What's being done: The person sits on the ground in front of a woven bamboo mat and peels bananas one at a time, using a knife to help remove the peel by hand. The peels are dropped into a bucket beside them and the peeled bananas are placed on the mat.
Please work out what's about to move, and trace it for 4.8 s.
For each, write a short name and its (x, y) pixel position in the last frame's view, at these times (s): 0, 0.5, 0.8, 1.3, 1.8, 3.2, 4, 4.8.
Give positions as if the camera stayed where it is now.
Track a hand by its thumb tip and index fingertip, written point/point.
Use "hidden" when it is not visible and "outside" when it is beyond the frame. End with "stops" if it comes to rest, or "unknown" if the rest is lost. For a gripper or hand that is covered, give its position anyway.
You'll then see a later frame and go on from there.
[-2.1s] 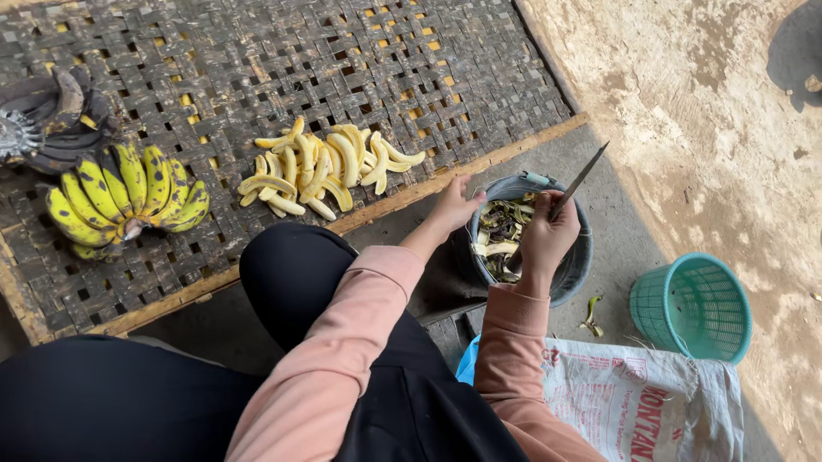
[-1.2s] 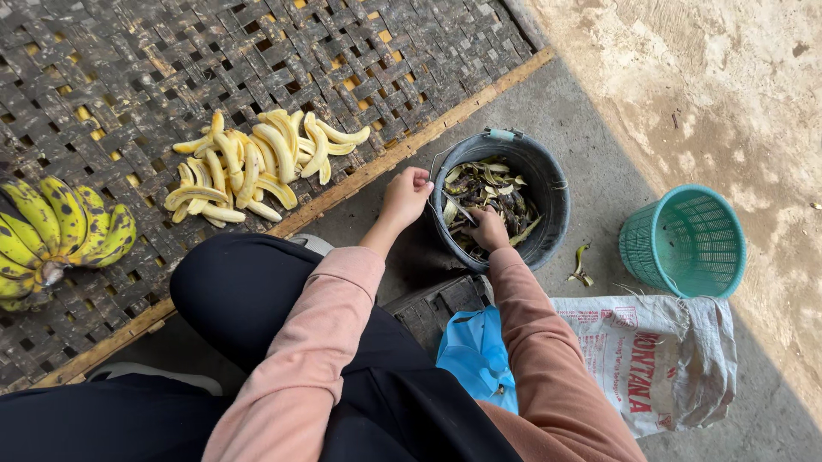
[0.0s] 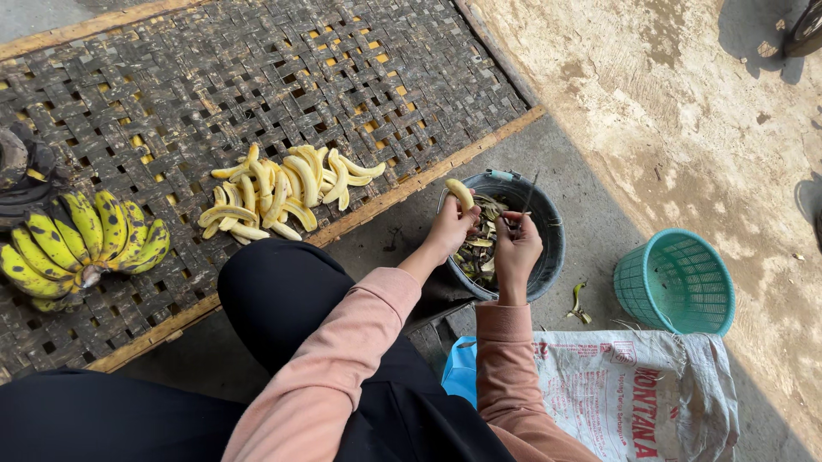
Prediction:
kitchen knife: (525, 209) (506, 222) (414, 226) (345, 214) (341, 217) (377, 197) (420, 199) (467, 208)
peeled banana: (460, 194) (426, 178) (364, 182) (333, 179) (331, 190) hidden hidden hidden
small banana: (153, 249) (153, 249) (153, 249) (153, 249) (153, 249) (188, 221) (374, 169) (421, 184)
left hand: (481, 208)/(476, 195) (416, 158)/(423, 147) (329, 150)/(344, 150) (290, 158)/(311, 153) (288, 161)/(306, 160) (229, 246)/(204, 199) (356, 188)/(354, 161) (423, 206)/(424, 180)
right hand: (498, 219)/(505, 215) (506, 224)/(508, 207) (423, 233)/(414, 199) (370, 236)/(356, 202) (355, 229)/(342, 195) (382, 216)/(394, 180) (423, 201)/(424, 167) (482, 195)/(459, 212)

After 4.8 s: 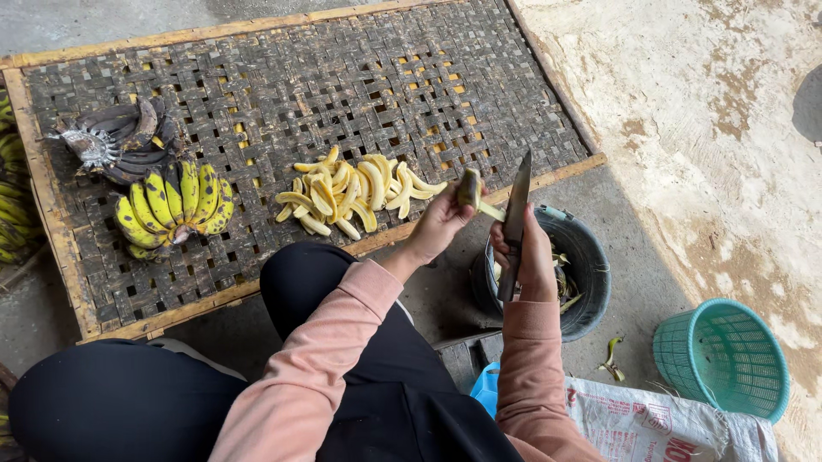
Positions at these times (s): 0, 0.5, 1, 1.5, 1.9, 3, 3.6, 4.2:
kitchen knife: (516, 218) (541, 225) (520, 220) (567, 266) (509, 231) (509, 267) (383, 216) (366, 204)
small banana: (469, 193) (481, 207) (481, 224) (434, 202) (470, 221) (415, 184) (365, 191) (354, 193)
left hand: (472, 205)/(478, 180) (483, 216)/(477, 198) (472, 213)/(484, 210) (437, 188)/(443, 186) (478, 216)/(477, 213) (401, 159)/(409, 150) (334, 160)/(350, 160) (332, 167)/(347, 169)
right hand: (534, 207)/(507, 221) (517, 236)/(536, 222) (496, 214)/(495, 219) (554, 249)/(551, 257) (478, 249)/(492, 232) (509, 256)/(501, 246) (397, 229)/(390, 197) (369, 213)/(362, 185)

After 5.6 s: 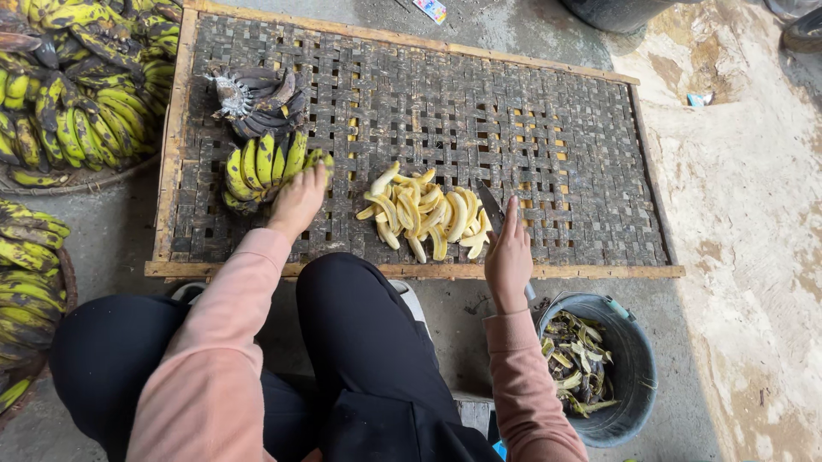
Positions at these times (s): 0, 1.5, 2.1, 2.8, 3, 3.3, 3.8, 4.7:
kitchen knife: (497, 218) (550, 268) (614, 363) (620, 347) (562, 311) (524, 300) (599, 303) (592, 269)
small banana: (316, 166) (516, 242) (523, 234) (510, 245) (522, 258) (528, 268) (530, 271) (561, 271)
left hand: (318, 178)/(320, 151) (509, 248)/(522, 237) (500, 213)/(520, 210) (504, 226)/(521, 242) (518, 238)/(529, 261) (523, 246)/(531, 263) (535, 245)/(540, 264) (550, 286)/(557, 254)
right hand: (492, 234)/(520, 199) (547, 275)/(550, 252) (618, 354)/(620, 364) (614, 350)/(649, 355) (561, 331)/(589, 297) (528, 318)/(542, 274) (611, 304)/(601, 292) (571, 266)/(568, 266)

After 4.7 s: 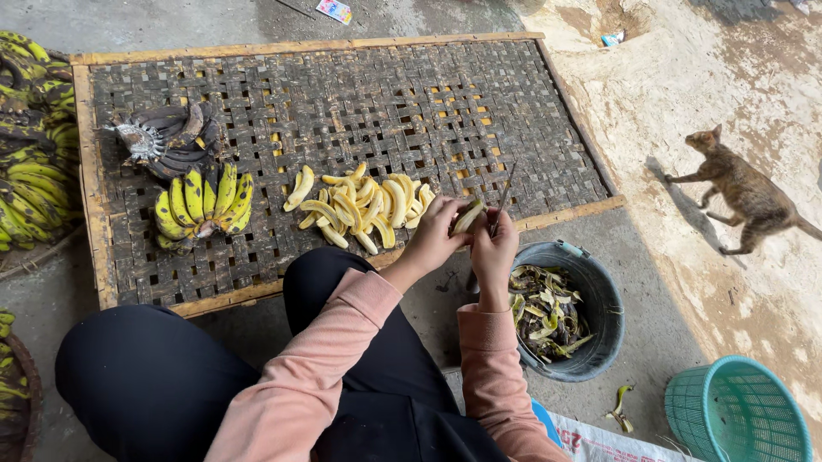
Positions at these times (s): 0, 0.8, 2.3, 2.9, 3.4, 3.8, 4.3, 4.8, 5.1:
kitchen knife: (501, 208) (510, 254) (480, 267) (382, 228) (381, 219) (374, 201) (435, 186) (457, 236) (476, 244)
small banana: (469, 216) (478, 245) (424, 202) (376, 204) (373, 209) (356, 197) hidden hidden hidden
small banana: (242, 199) (242, 199) (242, 199) (242, 199) (242, 199) (242, 199) (231, 178) (237, 191) (210, 195)
left hand: (468, 233)/(466, 203) (475, 226)/(475, 229) (408, 179)/(413, 165) (350, 173)/(366, 171) (359, 180)/(370, 181) (334, 168)/(359, 162) (238, 194)/(224, 165) (256, 199)/(248, 188) (225, 187)/(213, 188)
right hand: (482, 211)/(480, 211) (493, 242)/(490, 246) (490, 261)/(482, 238) (393, 250)/(389, 219) (381, 223)/(376, 198) (369, 208)/(369, 176) (432, 194)/(451, 160) (457, 251)/(477, 224) (473, 261)/(494, 241)

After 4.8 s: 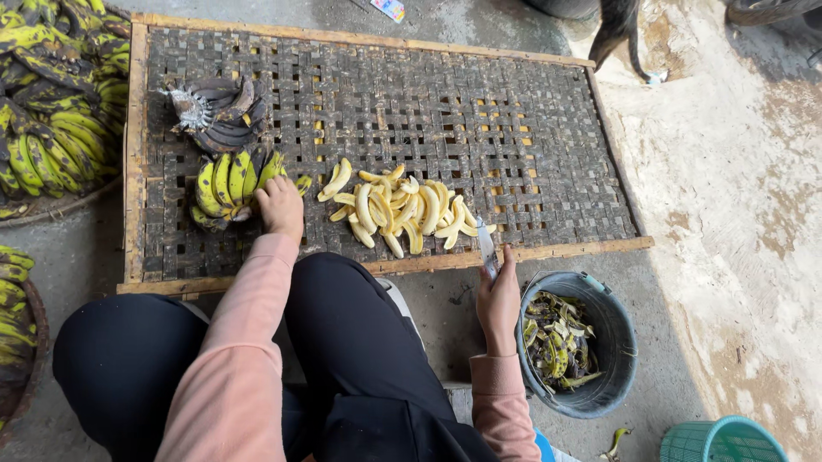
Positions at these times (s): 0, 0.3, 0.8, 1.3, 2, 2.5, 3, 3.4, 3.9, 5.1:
kitchen knife: (488, 253) (505, 264) (509, 308) (518, 277) (539, 289) (590, 341) (551, 286) (632, 362) (536, 295) (549, 258)
small banana: (271, 171) (245, 171) (453, 172) (502, 266) (513, 276) (478, 246) (505, 272) (468, 241) (496, 268) hidden
left hand: (287, 181)/(280, 170) (259, 165)/(246, 164) (462, 187)/(452, 165) (498, 267)/(505, 260) (515, 284)/(523, 270) (492, 251)/(485, 228) (515, 279)/(515, 264) (481, 239)/(473, 225) (507, 268)/(506, 257) (470, 203)/(480, 196)
right hand: (485, 268)/(511, 244) (500, 282)/(525, 264) (532, 296)/(509, 282) (519, 289)/(523, 262) (558, 288)/(524, 291) (590, 338)/(585, 338) (524, 280)/(525, 278) (598, 344)/(612, 348) (509, 292)/(506, 289) (528, 251)/(524, 252)

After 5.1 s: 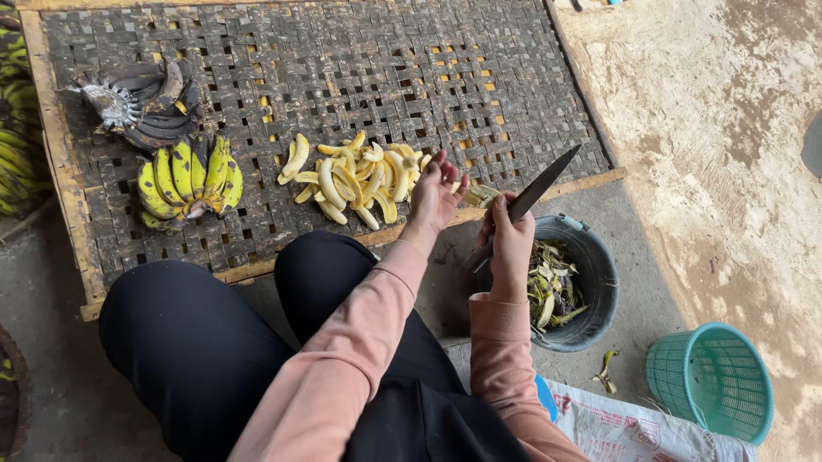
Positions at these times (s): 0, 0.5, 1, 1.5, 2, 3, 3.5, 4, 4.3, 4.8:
kitchen knife: (524, 205) (570, 268) (575, 262) (474, 169) (374, 183) (393, 159) (410, 160) (452, 173) (428, 168) (470, 173)
small banana: hidden (384, 77) (396, 51) (402, 79) (360, 154) hidden hidden hidden hidden hidden
small banana: (217, 167) (217, 167) (217, 167) (217, 167) (217, 167) (217, 167) (239, 149) (268, 101) (396, 151) (443, 177)
left hand: (437, 160)/(446, 151) (355, 90)/(365, 59) (392, 59)/(400, 36) (383, 44)/(395, 42) (339, 130)/(350, 125) (317, 131)/(277, 105) (242, 143)/(224, 137) (290, 100)/(282, 90) (397, 152)/(403, 135) (437, 181)/(445, 169)
right hand: (503, 202)/(498, 204) (556, 273)/(571, 270) (557, 273)/(575, 269) (478, 179)/(480, 151) (388, 200)/(376, 171) (399, 156)/(386, 117) (414, 172)/(418, 134) (447, 164)/(458, 135) (429, 174)/(434, 140) (484, 168)/(461, 188)

